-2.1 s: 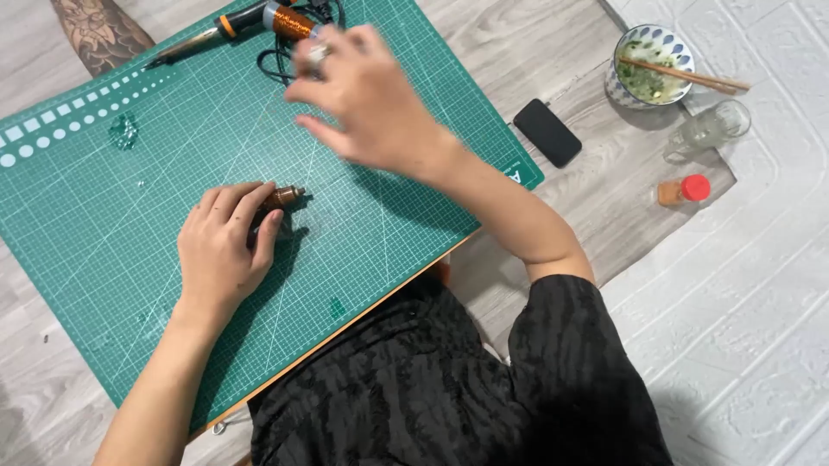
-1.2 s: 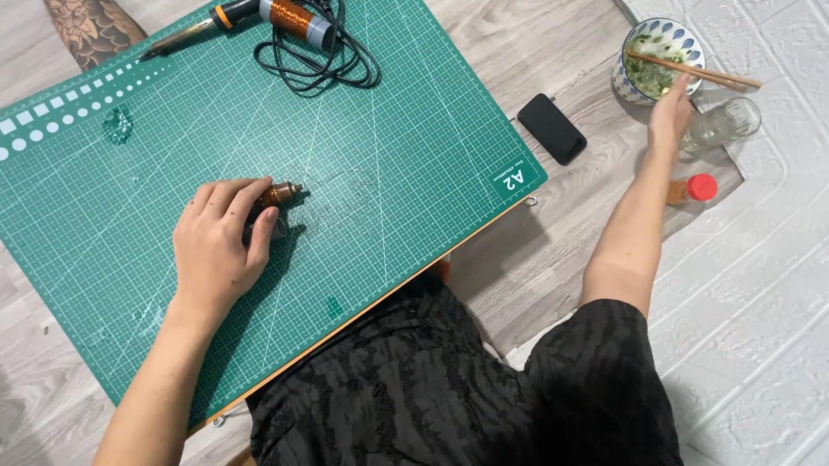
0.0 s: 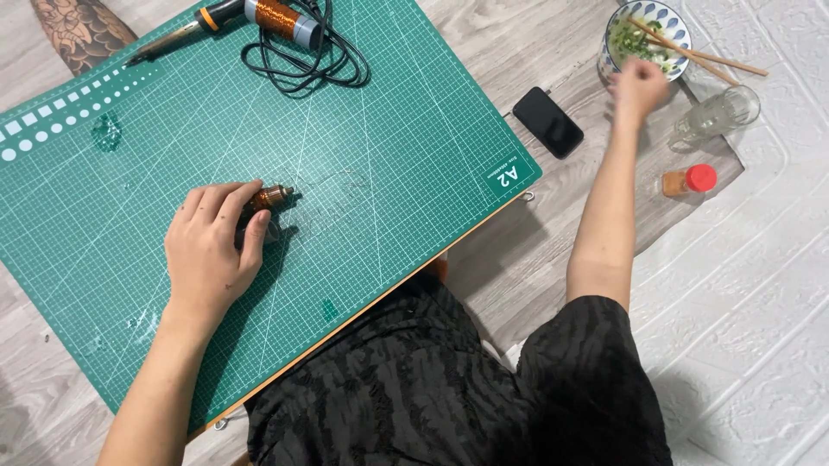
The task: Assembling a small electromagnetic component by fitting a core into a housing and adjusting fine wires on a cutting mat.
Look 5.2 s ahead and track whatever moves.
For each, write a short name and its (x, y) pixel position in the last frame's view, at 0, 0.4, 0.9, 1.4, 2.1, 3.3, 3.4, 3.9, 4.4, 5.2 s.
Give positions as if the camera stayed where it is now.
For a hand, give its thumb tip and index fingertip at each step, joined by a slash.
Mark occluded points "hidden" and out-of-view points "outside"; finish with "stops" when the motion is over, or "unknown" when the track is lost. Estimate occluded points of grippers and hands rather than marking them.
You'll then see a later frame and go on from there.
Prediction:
pair of wooden chopsticks: (693, 54) (693, 54) (698, 43) (698, 25) (718, 23) (708, 44) (709, 42) (698, 46) (730, 42) (712, 48)
right hand: (635, 58)/(634, 60) (725, 48)/(709, 74) (734, 44)/(721, 42) (723, 19)/(732, 35) outside/(729, 12) (737, 15)/(715, 32) (732, 14)/(720, 25) (709, 22)/(698, 25) (784, 23)/(768, 23) (736, 20)/(729, 24)

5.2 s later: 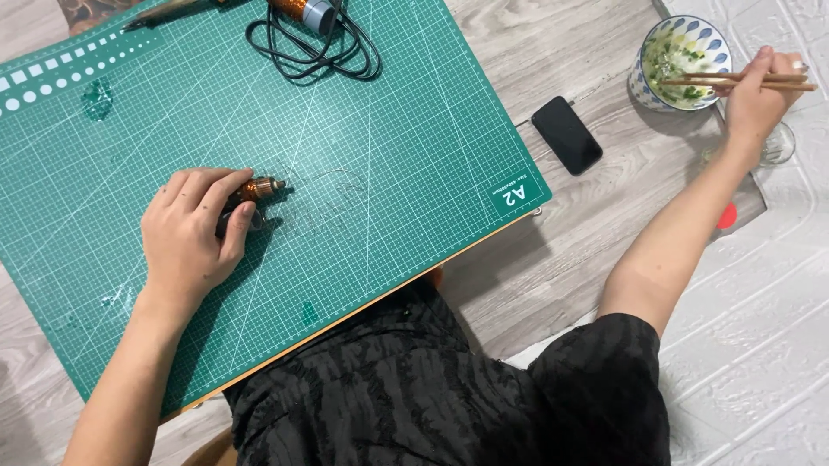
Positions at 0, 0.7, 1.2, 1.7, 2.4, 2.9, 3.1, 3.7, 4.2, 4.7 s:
copper wire coil on dark core: (255, 189) (255, 188) (259, 185) (251, 192) (274, 192) (256, 197) (253, 188) (255, 185) (253, 171) (208, 150)
pair of wooden chopsticks: (738, 80) (757, 90) (784, 76) (773, 53) (590, 340) (520, 360) (501, 347) (798, 61) (717, 89) hidden
left hand: (249, 197)/(246, 173) (251, 196)/(247, 170) (255, 195)/(250, 169) (249, 200)/(242, 175) (276, 204)/(264, 172) (259, 209)/(247, 174) (255, 202)/(241, 164) (255, 196)/(247, 165) (251, 184)/(243, 151) (207, 161)/(202, 129)
right hand: (768, 53)/(761, 56) (802, 70)/(790, 64) outside outside (639, 246)/(592, 262) (550, 294)/(512, 330) (519, 283)/(488, 318) outside/(818, 84) (732, 86)/(736, 85) (668, 84)/(660, 108)

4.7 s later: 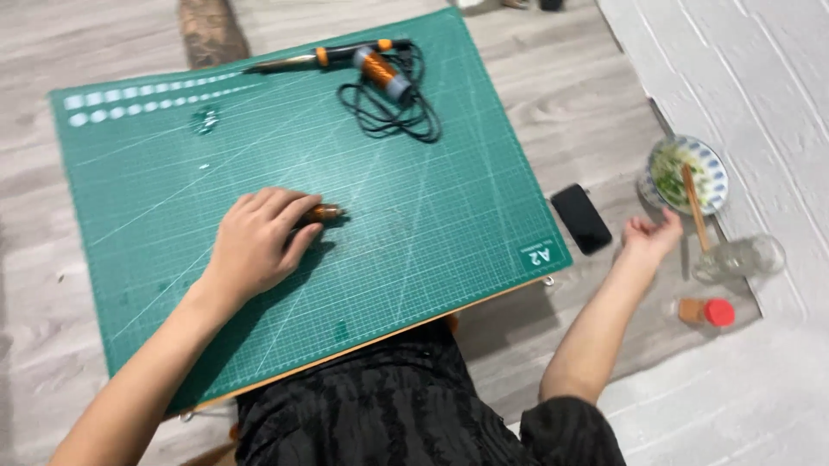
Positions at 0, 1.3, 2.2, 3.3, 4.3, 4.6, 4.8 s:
copper wire coil on dark core: (321, 212) (287, 249) (312, 240) (304, 222) (301, 225) (294, 222) (278, 216)
left hand: (320, 220)/(320, 198) (275, 251)/(275, 240) (303, 258)/(299, 232) (305, 241)/(297, 207) (305, 241)/(292, 215) (298, 238)/(284, 215) (287, 232)/(267, 208)
right hand: (668, 203)/(662, 222) (302, 211)/(310, 210) (324, 211)/(347, 210) (331, 225)/(325, 206) (343, 221)/(307, 215) (353, 217)/(327, 215) (341, 229)/(297, 203)

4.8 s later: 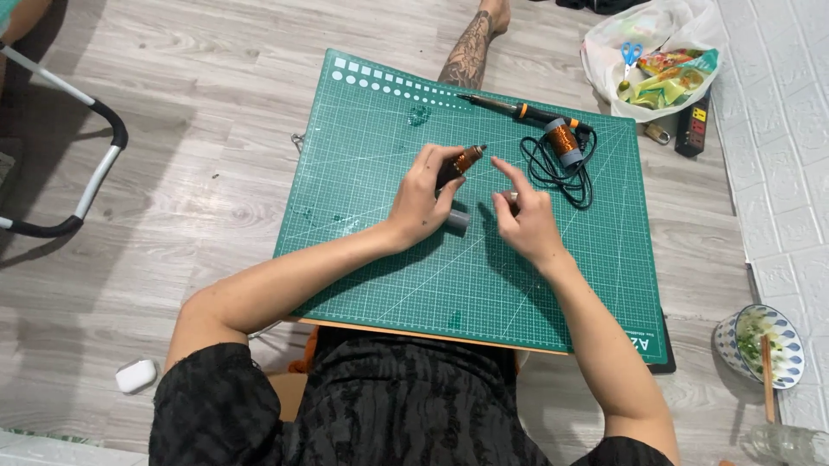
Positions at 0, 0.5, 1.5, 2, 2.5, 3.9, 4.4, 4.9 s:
copper wire coil on dark core: (465, 160) (453, 153) (484, 204) (489, 212) (488, 210) (490, 206) (478, 191) (479, 176)
left hand: (460, 176)/(464, 150) (456, 166)/(454, 139) (474, 215)/(490, 179) (474, 219)/(490, 204) (473, 219)/(488, 184) (478, 214)/(488, 192) (473, 201)/(484, 173) (468, 190)/(480, 164)
right hand: (501, 197)/(488, 159) (496, 205)/(475, 206) (504, 185)/(503, 185) (519, 170)/(515, 173) (507, 176)/(504, 178) (506, 181)/(505, 181) (486, 188)/(490, 189) (500, 192)/(487, 189)

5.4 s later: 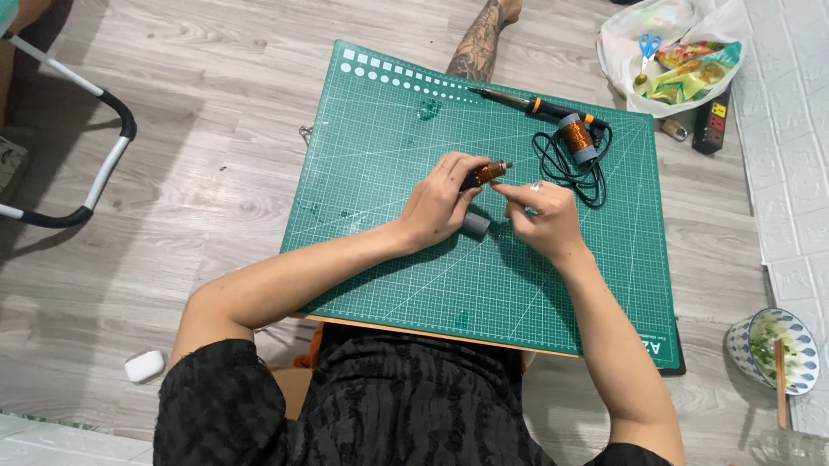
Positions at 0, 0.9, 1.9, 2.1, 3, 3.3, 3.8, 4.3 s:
copper wire coil on dark core: (486, 173) (497, 200) (504, 202) (505, 206) (491, 181) (490, 177) (507, 196) (515, 213)
left hand: (478, 184)/(489, 157) (487, 205)/(501, 184) (491, 205)/(510, 191) (494, 211)/(514, 203) (481, 192)/(490, 163) (480, 188)/(487, 161) (490, 199)/(505, 182) (506, 220)/(514, 207)
right hand: (514, 193)/(496, 192) (513, 181)/(511, 181) (516, 188)/(508, 184) (518, 181)/(514, 181) (502, 188)/(497, 186) (498, 196)/(491, 192) (519, 187)/(510, 182) (518, 185)/(518, 185)

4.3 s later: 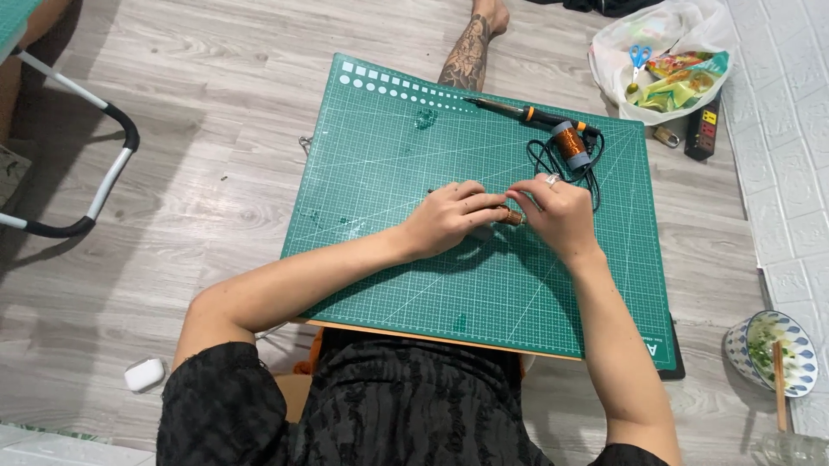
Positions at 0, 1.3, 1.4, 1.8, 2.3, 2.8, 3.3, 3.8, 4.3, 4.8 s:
copper wire coil on dark core: (509, 216) (492, 188) (496, 192) (503, 209) (495, 202) (488, 187) (489, 185) (504, 209) (489, 204) (484, 181)
left hand: (501, 223)/(508, 210) (480, 196)/(493, 170) (483, 199)/(496, 174) (492, 211)/(507, 196) (488, 206)/(494, 193) (476, 198)/(480, 177) (481, 194)/(483, 173) (494, 213)/(501, 197) (490, 207)/(494, 187) (476, 192)/(480, 167)
right hand: (512, 189)/(512, 189) (503, 201)/(496, 204) (503, 199)/(498, 200) (514, 186)/(511, 186) (503, 189)/(506, 190) (494, 193)/(497, 197) (498, 198)/(495, 201) (506, 195)/(505, 191) (498, 192)/(500, 198) (498, 202)/(494, 206)

